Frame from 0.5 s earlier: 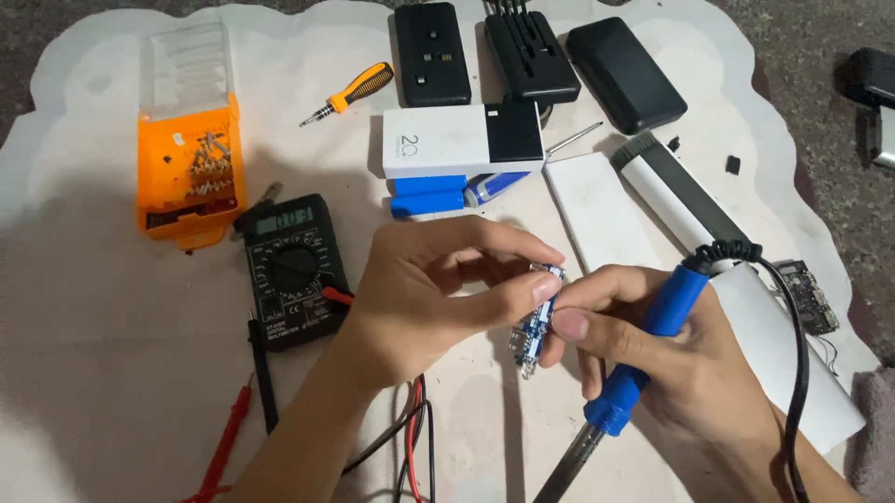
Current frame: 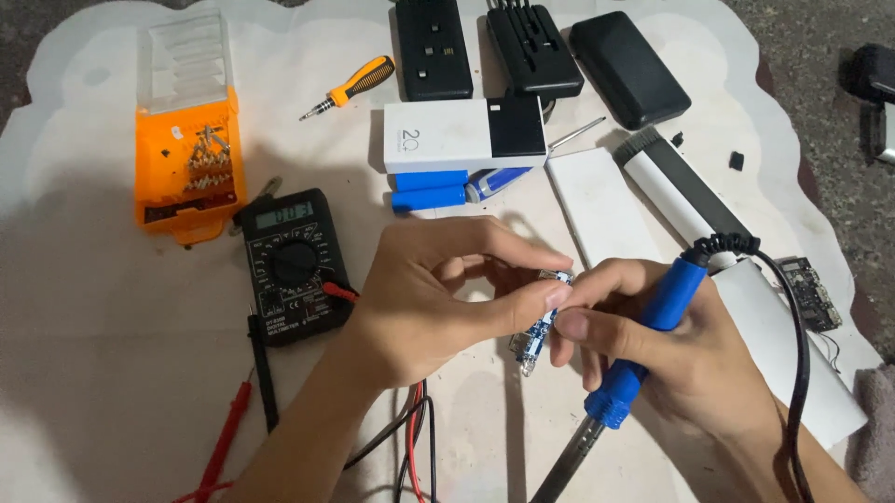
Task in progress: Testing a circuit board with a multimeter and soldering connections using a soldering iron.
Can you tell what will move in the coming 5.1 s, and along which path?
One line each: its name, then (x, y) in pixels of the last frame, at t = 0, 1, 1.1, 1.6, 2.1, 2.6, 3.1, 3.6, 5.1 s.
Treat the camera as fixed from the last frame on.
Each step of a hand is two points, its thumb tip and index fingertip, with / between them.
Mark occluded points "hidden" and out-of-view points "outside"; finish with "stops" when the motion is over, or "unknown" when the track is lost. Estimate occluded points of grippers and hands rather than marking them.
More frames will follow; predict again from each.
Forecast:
small blue circuit board: (540, 324) (532, 311) (530, 309) (507, 277) (520, 290) (521, 302) (521, 301) (522, 291) (527, 287)
blue-handled soldering iron: (618, 387) (614, 381) (612, 381) (603, 368) (599, 366) stops
left hand: (557, 295)/(564, 272) (549, 284)/(551, 253) (545, 282)/(547, 253) (525, 247)/(528, 223) (541, 263)/(540, 243) (546, 273)/(546, 249) (546, 275)/(546, 249) (545, 265)/(544, 247) (537, 251)/(547, 241)
right hand: (564, 320)/(558, 315) (571, 303)/(565, 327) (566, 299)/(563, 327) (555, 290)/(541, 314) (550, 289)/(535, 298) (551, 292)/(543, 303) stops

